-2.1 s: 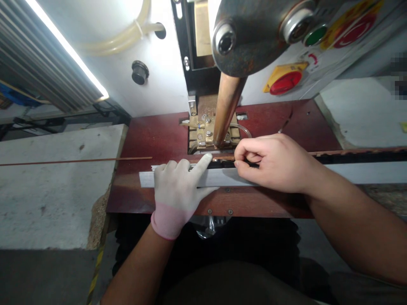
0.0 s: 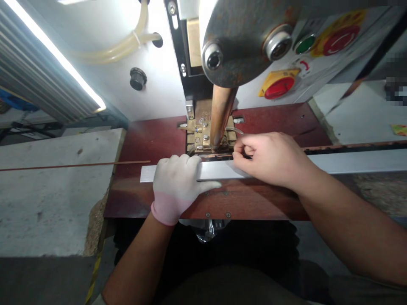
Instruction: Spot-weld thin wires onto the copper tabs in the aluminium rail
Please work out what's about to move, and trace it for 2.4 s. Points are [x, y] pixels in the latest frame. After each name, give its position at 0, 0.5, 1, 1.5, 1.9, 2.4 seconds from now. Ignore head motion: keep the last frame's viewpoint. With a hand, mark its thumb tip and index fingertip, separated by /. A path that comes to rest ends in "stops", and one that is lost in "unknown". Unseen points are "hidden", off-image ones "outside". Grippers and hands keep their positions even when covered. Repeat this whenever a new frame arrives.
long aluminium rail with black insert: [273, 167] [274, 164] [282, 160] [281, 160] [281, 161] [296, 172]
thin flexible brazing wire: [337, 103] [330, 109] [323, 115] [325, 96] [316, 107] [286, 103]
right hand: [239, 155]/[239, 157] [238, 152]/[239, 153] [238, 147]/[237, 148] [238, 147]/[238, 149] [237, 149]/[238, 151] [246, 138]/[243, 127]

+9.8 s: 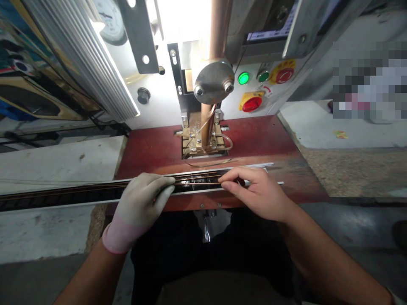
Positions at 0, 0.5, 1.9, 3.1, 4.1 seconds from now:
long straight copper wire: [105, 182] [107, 184] [101, 197] [123, 188] [126, 189]
left hand: [170, 187]/[173, 183] [163, 188]/[167, 182] [144, 195]/[150, 185] [116, 194]/[123, 187] [117, 194]/[123, 188]

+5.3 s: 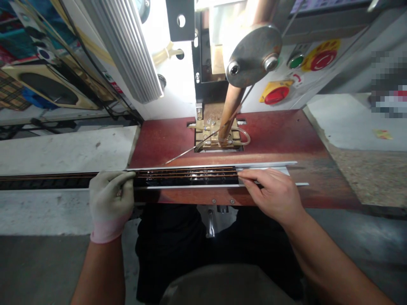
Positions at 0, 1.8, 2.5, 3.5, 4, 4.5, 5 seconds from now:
long aluminium rail with black insert: [140, 178] [202, 174] [208, 173] [203, 175] [247, 171] [262, 169] [263, 168]
long straight copper wire: [137, 178] [202, 176] [206, 175] [203, 177] [246, 172] [262, 170] [262, 170]
left hand: [130, 181]/[134, 176] [147, 182]/[153, 177] [143, 183]/[153, 175] [137, 186]/[144, 172] [155, 185]/[159, 173] [153, 180]/[159, 174] [153, 178]/[158, 175]
right hand: [243, 176]/[239, 178] [348, 184]/[372, 159] [285, 183]/[293, 167] [245, 184]/[238, 173] outside/[404, 148] [285, 181]/[297, 161] [266, 181]/[273, 166]

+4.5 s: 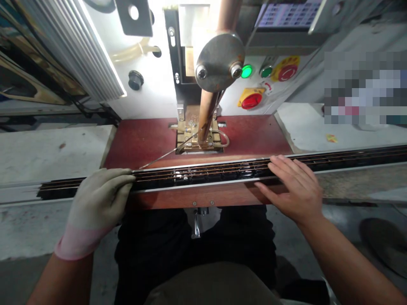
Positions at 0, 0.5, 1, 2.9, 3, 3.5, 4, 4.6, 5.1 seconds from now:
long straight copper wire: [238, 171] [239, 172] [228, 173] [237, 172] [237, 172] [230, 174] [213, 177] stops
left hand: [128, 186]/[135, 179] [128, 183]/[134, 180] [127, 183]/[133, 180] [97, 191]/[105, 181] unknown
right hand: [259, 181]/[268, 163] [243, 181]/[248, 167] [226, 184]/[228, 170] [282, 170]/[272, 167] [276, 170]/[264, 169] [229, 186]/[234, 171] [215, 183]/[214, 174] stops

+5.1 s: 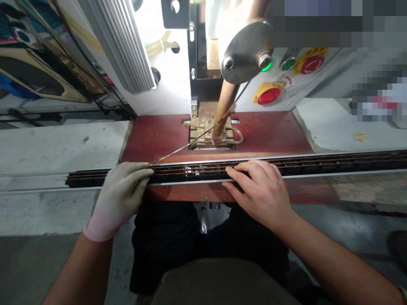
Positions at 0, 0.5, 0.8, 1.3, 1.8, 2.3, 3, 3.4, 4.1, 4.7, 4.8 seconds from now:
long aluminium rail with black insert: [251, 169] [250, 169] [251, 168] [266, 171] [277, 173] [273, 172] [267, 174] [271, 170] [225, 170] [216, 171] [213, 173]
long straight copper wire: [225, 172] [253, 171] [254, 170] [266, 174] [257, 175] [272, 175] [273, 175] [269, 171] [224, 173] [216, 173] [213, 174]
left hand: [146, 179]/[153, 173] [120, 183]/[135, 174] [124, 186]/[133, 173] [128, 190]/[130, 177] [156, 181]/[157, 178] [155, 180]/[158, 180] [159, 186]/[158, 184] [165, 187]/[154, 188] [83, 179]/[57, 149] [220, 188]/[206, 161] [213, 188]/[200, 164]
right hand: [228, 179]/[227, 171] [201, 182]/[199, 173] [203, 181]/[199, 172] [277, 181]/[279, 172] [249, 187]/[259, 171] [214, 191]/[216, 175] [226, 196]/[219, 177] [265, 184]/[290, 153] [268, 184]/[297, 145] [252, 188]/[269, 153] [257, 187]/[274, 149]

